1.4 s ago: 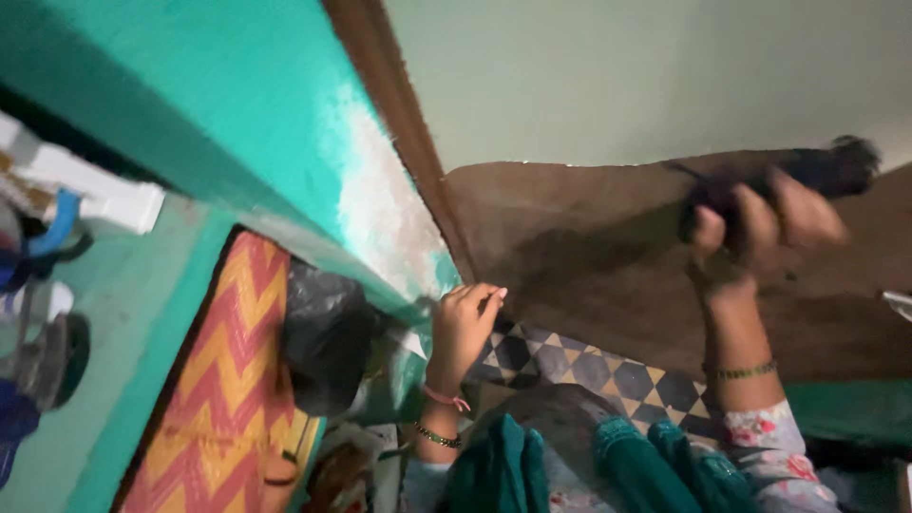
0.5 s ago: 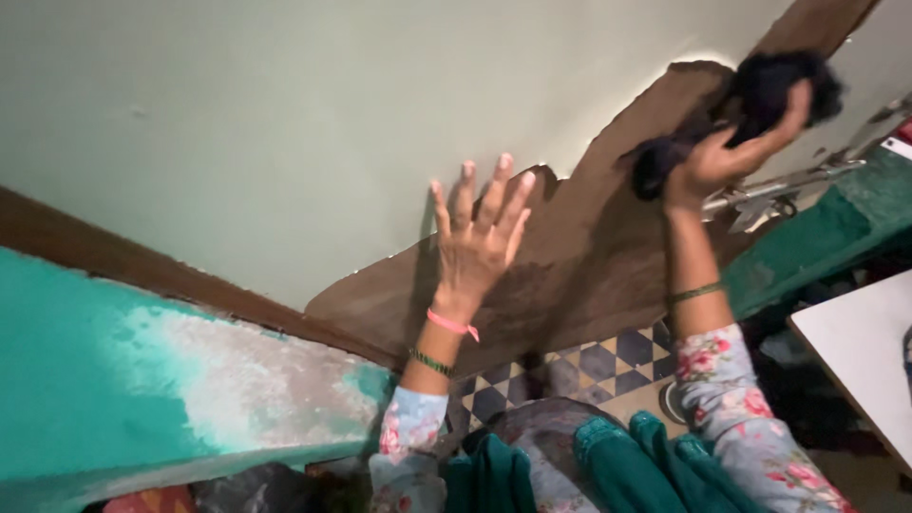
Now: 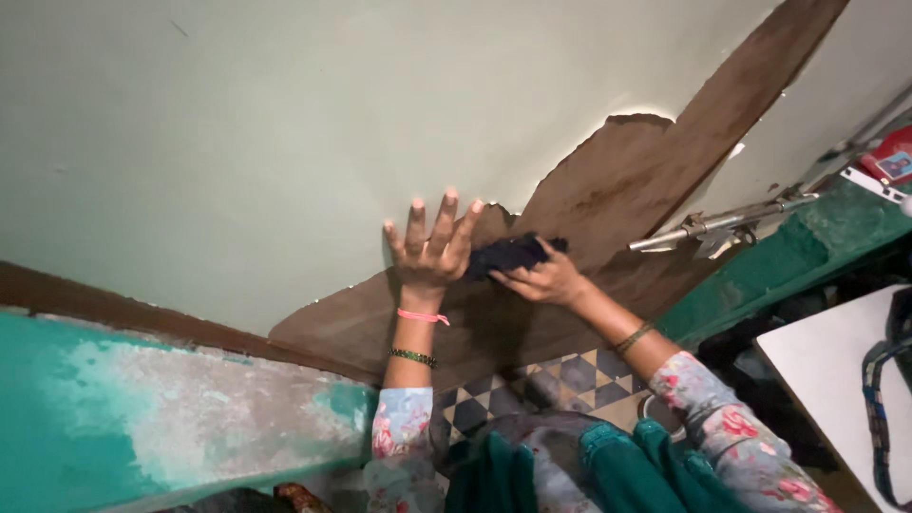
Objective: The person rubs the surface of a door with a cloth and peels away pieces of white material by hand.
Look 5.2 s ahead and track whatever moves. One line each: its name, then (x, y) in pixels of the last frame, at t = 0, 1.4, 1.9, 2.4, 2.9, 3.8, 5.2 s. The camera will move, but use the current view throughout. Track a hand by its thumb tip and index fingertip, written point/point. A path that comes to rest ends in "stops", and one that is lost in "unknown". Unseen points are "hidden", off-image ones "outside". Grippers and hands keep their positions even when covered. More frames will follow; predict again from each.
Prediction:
dark cloth: (510, 256) (477, 207) (413, 255) (352, 250) (414, 243) (542, 212) (700, 137)
left hand: (458, 220)/(476, 195) (357, 249)/(345, 224) (305, 303)/(268, 290) (262, 326)/(225, 304) (296, 298)/(271, 270) (423, 188)/(450, 157) (422, 221)/(424, 185)
right hand: (509, 270)/(500, 267) (470, 234)/(472, 213) (424, 280)/(400, 269) (376, 271)/(358, 274) (430, 266)/(405, 264) (509, 237)/(548, 225) (672, 163)/(708, 135)

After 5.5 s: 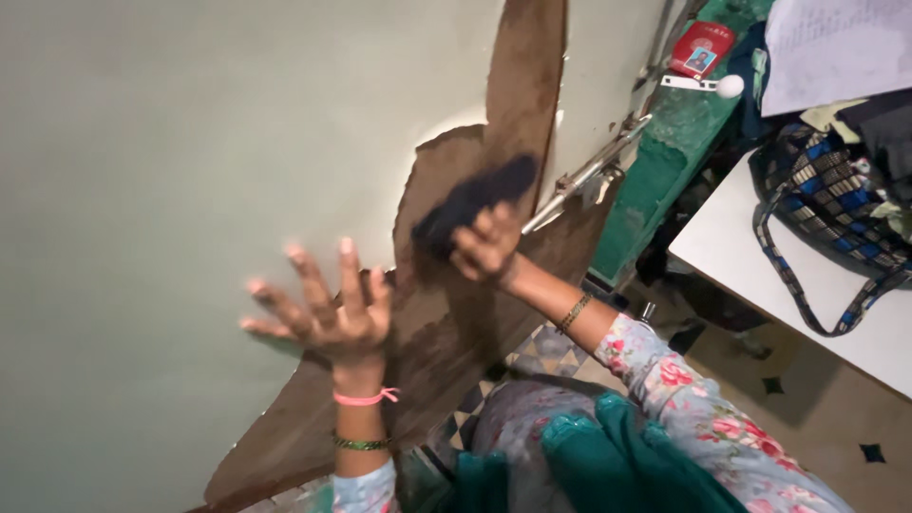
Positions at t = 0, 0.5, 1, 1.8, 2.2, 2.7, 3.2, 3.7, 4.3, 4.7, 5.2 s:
dark cloth: (470, 204) (467, 234) (488, 223) (488, 228) (473, 235) (470, 217) (382, 257) (353, 263) (359, 263) (357, 267) (329, 267)
long white strip of door covering: hidden hidden (426, 160) (436, 158) (364, 211) (169, 410) (288, 362) (212, 443) outside outside outside
left hand: (373, 269)/(341, 242) (383, 217)/(365, 227) (392, 168)/(382, 180) (401, 180)/(371, 203) (300, 264)/(306, 289) outside (214, 466)/outside outside outside outside outside
right hand: (462, 240)/(463, 222) (473, 260)/(464, 260) (475, 261)/(466, 256) (474, 269)/(472, 260) (475, 264)/(467, 258) (465, 251)/(469, 227) (385, 302)/(380, 268) (353, 302)/(341, 285) (359, 302)/(349, 277) (368, 305)/(360, 278) (339, 318)/(329, 283)

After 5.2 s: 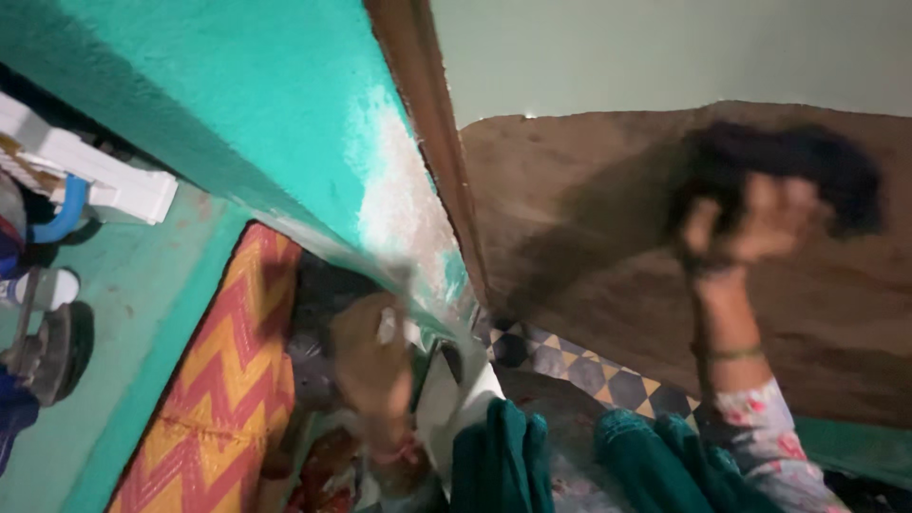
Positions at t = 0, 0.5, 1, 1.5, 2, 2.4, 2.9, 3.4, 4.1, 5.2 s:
dark cloth: (777, 167) (517, 173) outside (748, 166) outside outside outside (866, 308) outside outside
long white strip of door covering: (463, 378) (513, 357) stops
left hand: (393, 314)/(388, 306) (532, 260)/(525, 258) (546, 245)/(541, 243) (596, 245)/(594, 245) (680, 196)/(686, 182) (681, 198)/(689, 161) (670, 181)/(680, 155) (666, 177)/(673, 157) (656, 179)/(665, 162) (649, 178)/(657, 162)
right hand: (708, 202)/(755, 175) (508, 203)/(492, 187) (881, 220)/outside (691, 189)/(712, 191) (861, 263)/(885, 264) outside outside (819, 297)/(865, 305) outside outside

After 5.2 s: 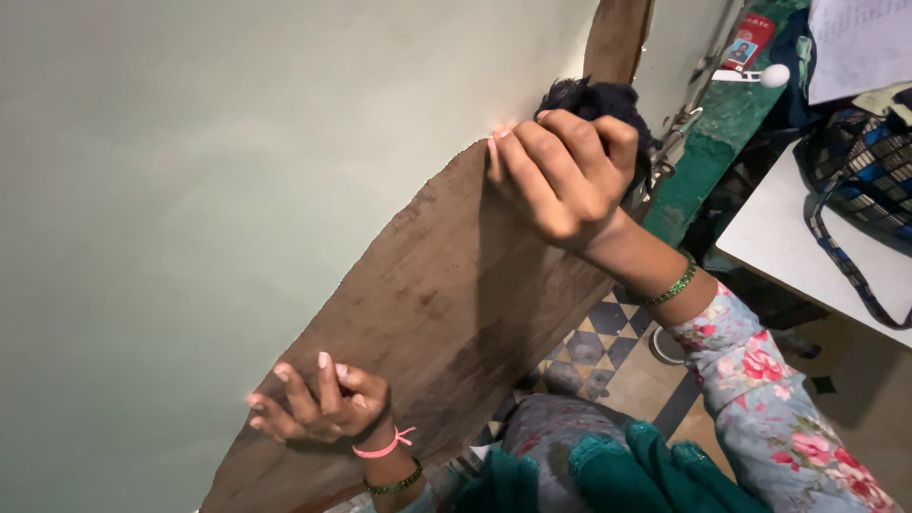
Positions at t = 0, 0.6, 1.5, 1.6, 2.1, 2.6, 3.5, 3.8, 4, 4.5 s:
dark cloth: (596, 108) (564, 140) (606, 263) (610, 293) (601, 56) (542, 96) (583, 134) (517, 148) (404, 292) (591, 118)
small white scrap of door covering: (513, 128) (535, 111) (576, 274) (602, 325) hidden hidden hidden hidden hidden hidden
left hand: (334, 368)/(322, 356) (330, 372)/(318, 362) (330, 359)/(318, 350) (329, 354)/(318, 343) (335, 346)/(324, 336) (331, 349)/(318, 341) (361, 362)/(345, 353) stops
right hand: (510, 128)/(509, 130) (542, 99)/(558, 100) (586, 223)/(588, 210) (573, 262)/(581, 242) (601, 71)/(643, 33) (550, 110)/(552, 94) (601, 122)/(606, 104) (533, 164)/(533, 156) (404, 315)/(389, 300) (615, 69)/(618, 56)

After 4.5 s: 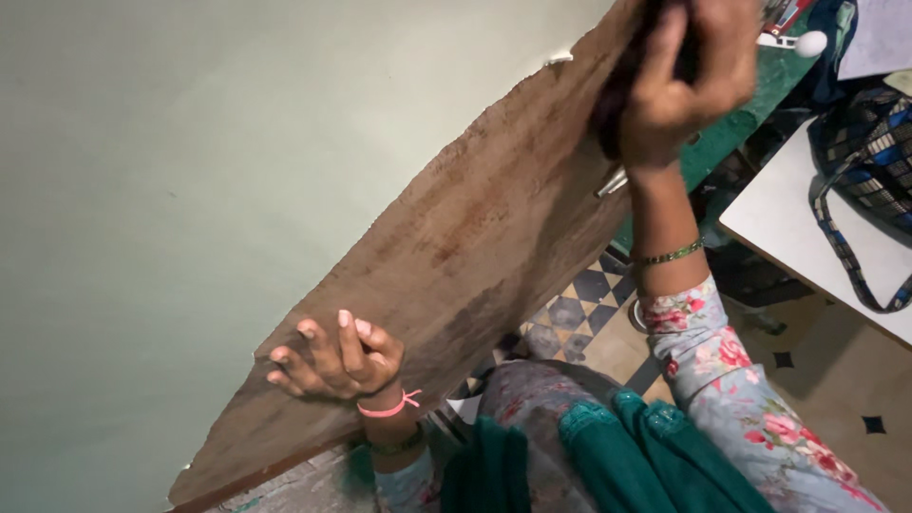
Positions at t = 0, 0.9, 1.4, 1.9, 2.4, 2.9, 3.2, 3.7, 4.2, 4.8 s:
dark cloth: (634, 71) (662, 71) (580, 181) (672, 26) (585, 180) (620, 128) (533, 234) (578, 176) (539, 205) (580, 249)
left hand: (356, 323)/(343, 311) (356, 326)/(344, 314) (350, 312)/(340, 298) (349, 313)/(338, 299) (351, 307)/(340, 292) (354, 307)/(343, 294) (353, 309)/(341, 295) (353, 310)/(343, 297) (355, 317)/(346, 304) (380, 304)/(366, 286)
right hand: (669, 15)/outside (668, 67)/(683, 49) (585, 169)/(600, 153) (685, 11)/outside (586, 179)/(610, 159) (626, 123)/(657, 93) (529, 234)/(550, 214) (586, 165)/(603, 153) (550, 201)/(555, 186) (606, 225)/(588, 207)

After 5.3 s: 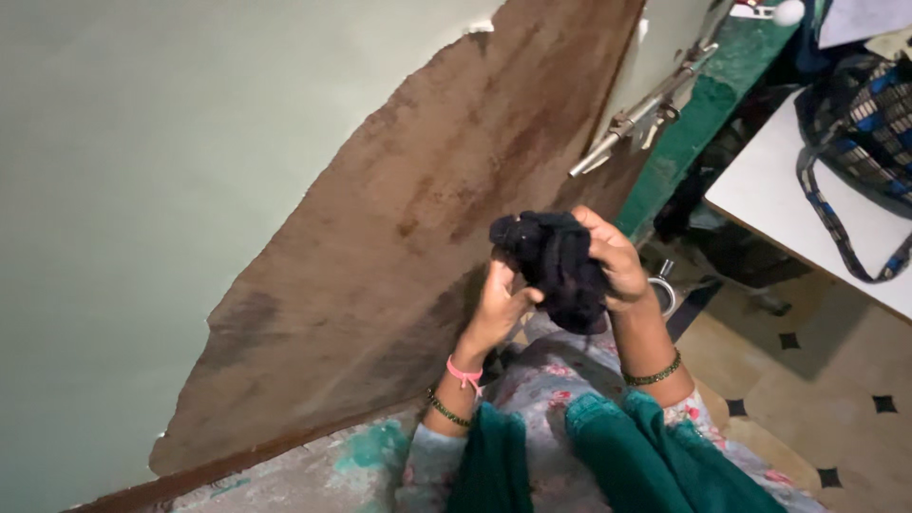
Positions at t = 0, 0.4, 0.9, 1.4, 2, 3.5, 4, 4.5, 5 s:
dark cloth: (556, 266) (557, 260) (530, 252) (539, 257) (540, 260) (569, 113) (568, 98) (424, 222) (586, 50)
left hand: (549, 293)/(524, 235) (548, 260)/(539, 234) (524, 239)/(515, 227) (503, 222)/(499, 204) (527, 245)/(525, 223) (361, 276)/(342, 259) (361, 277)/(345, 262) (371, 281)/(357, 263) (362, 278)/(347, 259)
right hand: (575, 241)/(563, 231) (575, 236)/(571, 224) (550, 292)/(538, 246) (592, 252)/(553, 240) (569, 277)/(561, 230) (556, 136)/(603, 69) (548, 114)/(600, 53) (427, 240)/(457, 220) (556, 65)/(611, 15)

